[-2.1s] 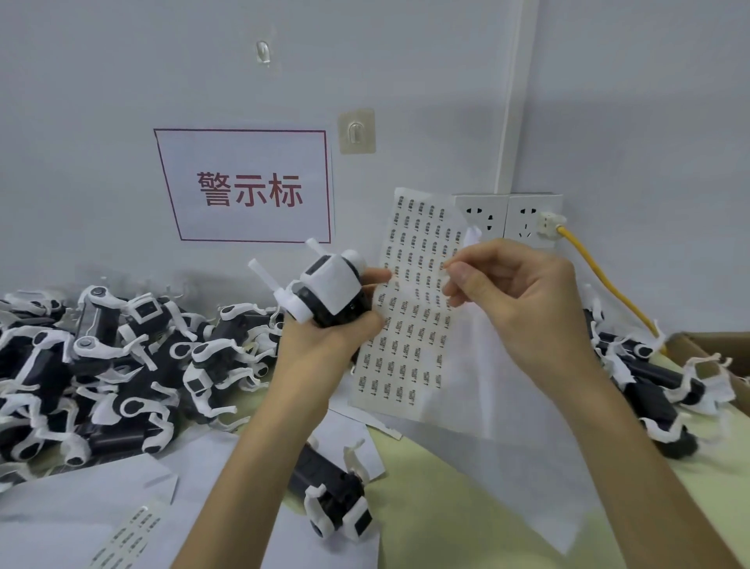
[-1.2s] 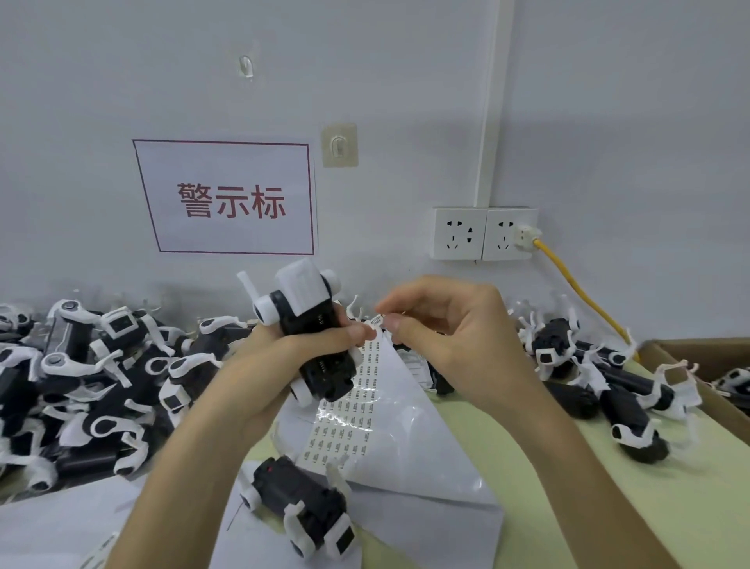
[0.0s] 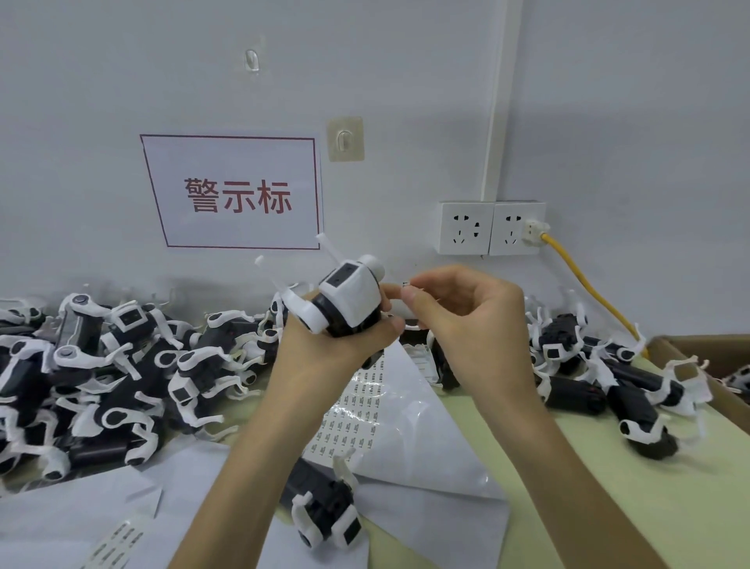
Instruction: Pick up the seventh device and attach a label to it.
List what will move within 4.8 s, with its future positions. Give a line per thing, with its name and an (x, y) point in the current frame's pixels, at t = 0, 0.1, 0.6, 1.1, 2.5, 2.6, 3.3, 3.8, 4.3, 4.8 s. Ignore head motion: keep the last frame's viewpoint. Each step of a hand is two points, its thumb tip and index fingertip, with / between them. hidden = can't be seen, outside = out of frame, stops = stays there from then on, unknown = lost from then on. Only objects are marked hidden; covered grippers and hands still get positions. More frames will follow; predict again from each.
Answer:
black and white robot dog toy: (345, 305) (348, 308) (324, 305) (390, 267) (377, 292) stops
left hand: (403, 320)/(383, 310) (402, 321)/(388, 314) (311, 263)/(347, 278) (333, 279)/(351, 314) (414, 311)/(394, 282) (414, 307)/(392, 282) (416, 308)/(390, 287) stops
right hand: (404, 286)/(409, 287) (410, 285)/(414, 288) (348, 358)/(389, 244) (403, 286)/(487, 207) (401, 275)/(402, 282) (402, 274)/(401, 278) (403, 275)/(401, 280) (403, 279)/(399, 284) stops

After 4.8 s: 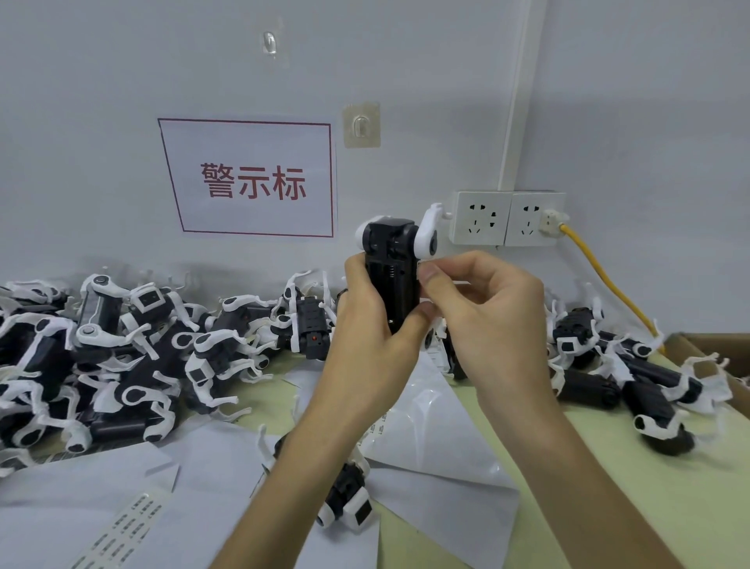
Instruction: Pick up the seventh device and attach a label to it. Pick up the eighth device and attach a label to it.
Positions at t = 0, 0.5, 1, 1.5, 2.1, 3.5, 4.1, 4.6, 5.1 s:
black and white robot dog toy: (393, 276) (395, 278) (414, 290) (411, 299) (407, 304) (433, 388) (714, 237) hidden hidden
left hand: (428, 297)/(403, 272) (428, 306)/(410, 275) (447, 315)/(440, 279) (433, 341)/(434, 304) (417, 270)/(441, 309) (462, 366)/(447, 378) (357, 302)/(367, 307) (321, 322)/(292, 298) (297, 310)/(299, 324)
right hand: (424, 264)/(422, 271) (422, 266)/(426, 287) (416, 267)/(429, 266) (421, 276)/(441, 271) (440, 300)/(423, 273) (465, 326)/(439, 333) (717, 294)/(653, 280) (679, 298)/(670, 281) (583, 286)/(574, 274)

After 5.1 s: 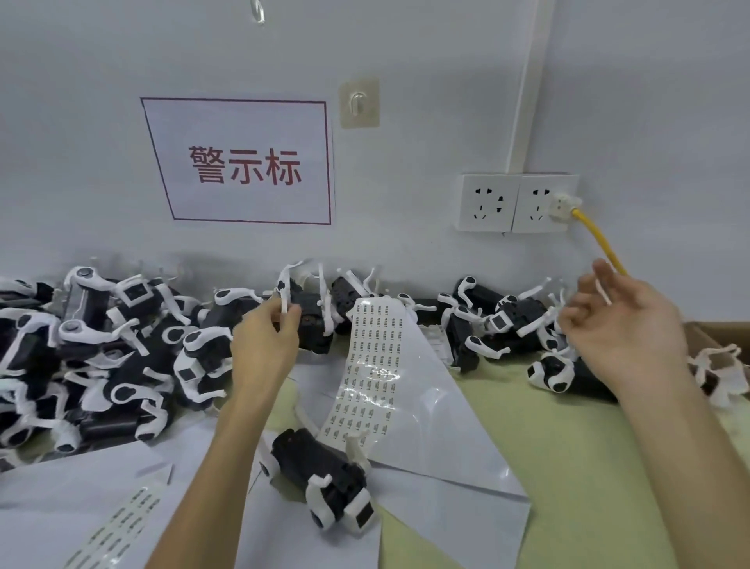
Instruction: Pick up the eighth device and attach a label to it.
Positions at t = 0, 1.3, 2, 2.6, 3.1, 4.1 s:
black and white robot dog toy: (308, 317) (423, 286) (409, 289) (402, 279) (410, 293) (407, 290)
white toy cover with striped panel: hidden (428, 271) (420, 276) (421, 274) (429, 285) (436, 284)
left hand: (292, 303)/(295, 317) (395, 276)/(428, 276) (404, 276)/(424, 277) (391, 279)/(415, 284) (405, 293)/(422, 298) (414, 295)/(420, 291)
right hand: (597, 276)/(589, 263) (438, 276)/(413, 267) (409, 293)/(392, 268) (395, 300)/(396, 267) (407, 317)/(401, 272) (409, 314)/(418, 284)

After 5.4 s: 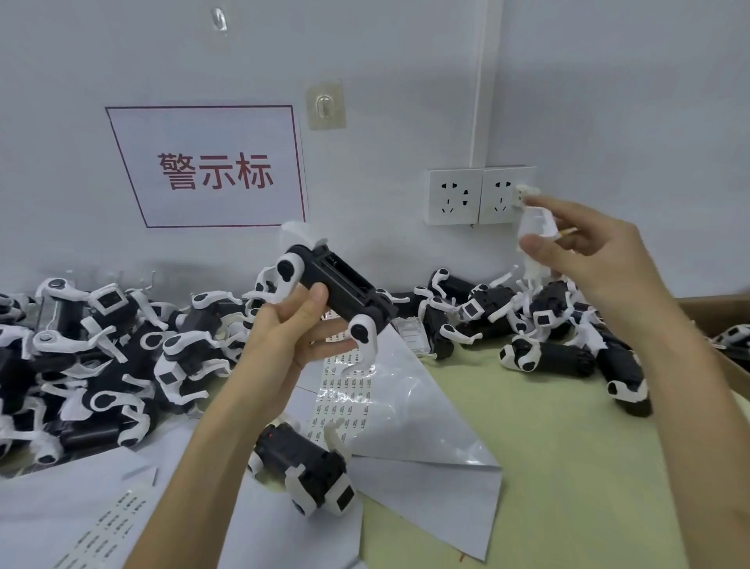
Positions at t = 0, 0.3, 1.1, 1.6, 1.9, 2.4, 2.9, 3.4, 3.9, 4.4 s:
black and white robot dog toy: (337, 287) (358, 294) (361, 283) (367, 274) (280, 311) (251, 327) (281, 297) (290, 297) (287, 294) (268, 284)
sheet of small labels: (382, 397) (382, 397) (382, 397) (382, 397) (382, 397) (398, 343) (391, 311) (375, 314) (377, 338) (381, 316)
white toy cover with striped panel: (537, 235) (536, 283) stops
left hand: (328, 286)/(348, 288) (348, 293)/(365, 295) (328, 266)/(370, 264) (362, 276)/(384, 271) (300, 276)/(319, 287) (296, 317)/(289, 316) (339, 305)/(325, 290) (349, 299)/(337, 289) (350, 315)/(340, 295) (331, 306)/(312, 292)
right hand: (517, 239)/(526, 192) (487, 308)/(473, 281) (386, 306)/(368, 261) (378, 269)/(363, 245) (367, 311)/(356, 285) (436, 320)/(415, 304) (438, 275)/(428, 244) (345, 305)/(356, 281) (349, 301)/(362, 292) (391, 265)/(392, 264)

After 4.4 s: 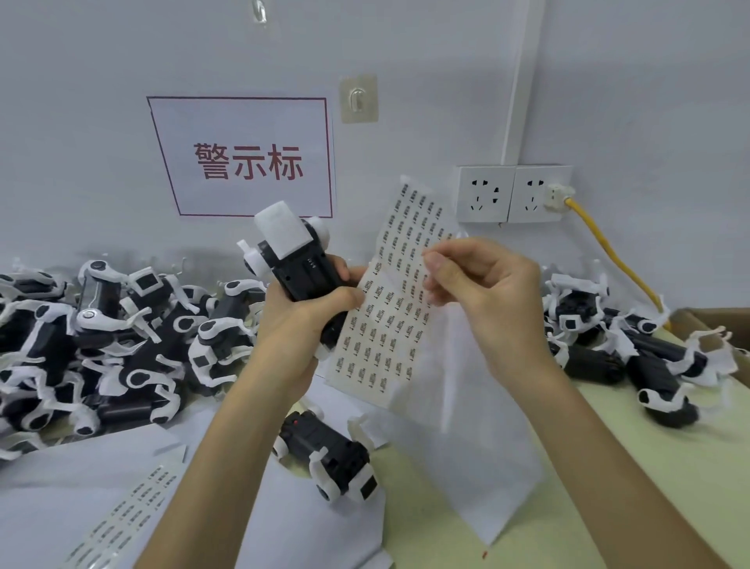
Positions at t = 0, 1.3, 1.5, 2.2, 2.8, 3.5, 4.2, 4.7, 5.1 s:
black and white robot dog toy: (305, 272) (345, 273) (343, 276) (331, 282) (363, 264) (392, 293) (387, 275) stops
sheet of small labels: (422, 307) (322, 337) stops
small white label: (427, 253) (426, 242) (425, 243) (420, 248) (446, 210) (464, 198) (413, 263) (405, 265) (403, 267)
left hand: (364, 297)/(347, 282) (405, 285)/(392, 278) (406, 285)/(396, 281) (331, 235)/(358, 258) (344, 249)/(397, 266) (407, 275)/(403, 285) (419, 292)/(394, 264) (432, 306)/(393, 267) (427, 307)/(382, 264)
right hand: (426, 259)/(427, 257) (437, 241)/(431, 246) (430, 244)/(422, 247) (411, 261)/(420, 251) (395, 288)/(441, 217) (460, 236)/(464, 208) (410, 261)/(413, 267) (406, 259)/(407, 266) (405, 260)/(406, 269)

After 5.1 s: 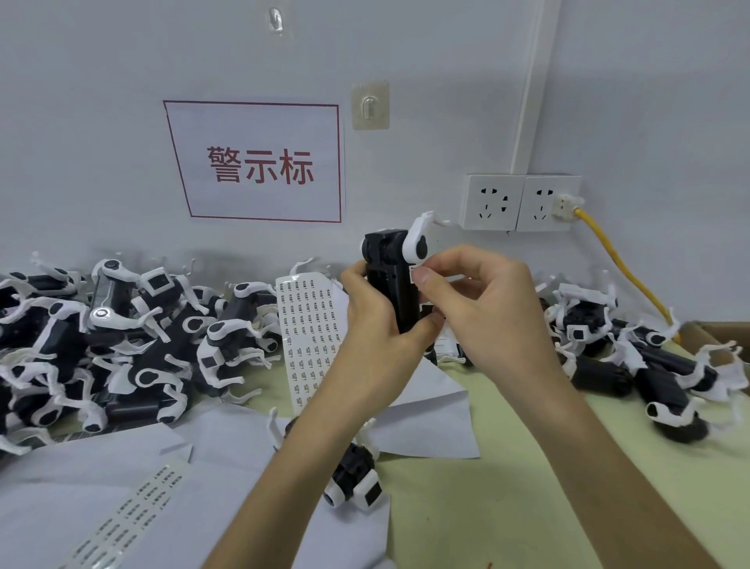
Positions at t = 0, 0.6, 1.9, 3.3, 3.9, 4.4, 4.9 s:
black and white robot dog toy: (393, 282) (389, 281) (401, 292) (381, 290) (380, 296) (394, 303) (436, 346)
small white label: (414, 273) (412, 273) (407, 275) (387, 269) (390, 274) (393, 279) (455, 336)
left hand: (436, 314)/(392, 270) (437, 311)/(392, 265) (432, 301)/(414, 281) (405, 269)/(405, 282) (386, 278)/(413, 313) (412, 284)/(409, 297) (456, 342)/(453, 334)
right hand: (415, 267)/(416, 276) (415, 268)/(413, 277) (419, 270)/(419, 278) (406, 328)/(402, 294) (407, 311)/(405, 298) (425, 286)/(428, 287) (449, 322)/(424, 301)

